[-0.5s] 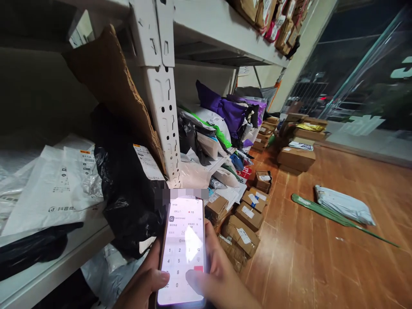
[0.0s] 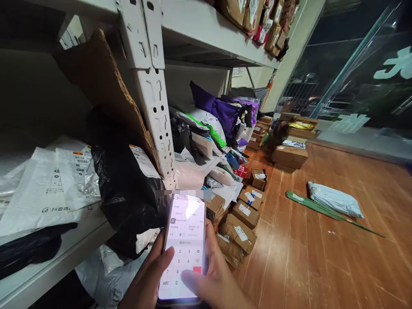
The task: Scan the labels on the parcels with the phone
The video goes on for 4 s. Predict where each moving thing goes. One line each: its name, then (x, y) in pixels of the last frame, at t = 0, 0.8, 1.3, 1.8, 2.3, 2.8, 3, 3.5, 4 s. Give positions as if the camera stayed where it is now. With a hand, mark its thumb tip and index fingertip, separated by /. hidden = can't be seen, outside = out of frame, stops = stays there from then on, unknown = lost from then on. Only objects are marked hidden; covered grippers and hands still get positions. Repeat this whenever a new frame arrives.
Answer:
smartphone: (183, 247) (186, 252) (188, 250) (186, 250) (184, 249) (192, 250) (198, 245) (198, 233) (199, 218)
black plastic parcel with white label: (126, 182) (126, 182) (126, 182) (126, 182) (126, 182) (126, 182) (153, 185) (136, 181) (134, 176)
left hand: (166, 246)/(172, 215) (166, 253)/(173, 220) (169, 254)/(176, 219) (167, 250)/(176, 222) (164, 246)/(175, 220) (155, 175)/(147, 144) (174, 181)/(165, 179) (157, 208)/(148, 189) (151, 210)/(145, 192)
right hand: (180, 274)/(187, 221) (188, 272)/(190, 224) (195, 240)/(190, 216) (202, 243)/(194, 225) (199, 273)/(189, 215) (198, 303)/(199, 216) (200, 287)/(205, 212) (202, 265)/(206, 203) (205, 248)/(207, 194)

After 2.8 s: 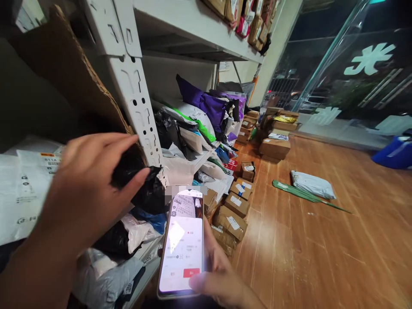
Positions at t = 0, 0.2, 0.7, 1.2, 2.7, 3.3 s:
smartphone: (183, 243) (188, 237) (188, 226) (189, 211) (181, 199) (182, 195)
black plastic parcel with white label: (136, 180) (139, 182) (120, 180) (120, 174) (121, 183) (131, 172)
left hand: (139, 171)/(129, 140) (161, 176)/(152, 176) (145, 205)/(134, 187) (139, 208)/(132, 190) (135, 213)/(121, 188) (139, 182)/(122, 166)
right hand: (188, 291)/(190, 210) (190, 276)/(195, 206) (191, 255)/(196, 197) (194, 239)/(196, 188) (186, 197)/(166, 185) (191, 209)/(185, 176)

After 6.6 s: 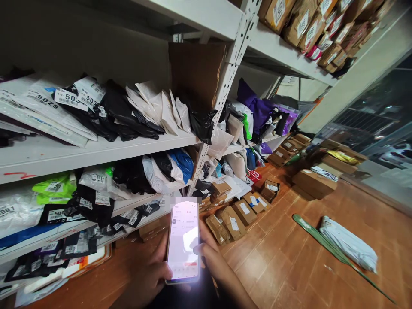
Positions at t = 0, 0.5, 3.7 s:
smartphone: (183, 240) (187, 240) (146, 197)
left hand: (168, 272)/(176, 224) (167, 264)/(176, 227) (131, 168)/(127, 164)
right hand: (195, 251)/(186, 220) (186, 248)/(187, 221) (142, 191)/(147, 192)

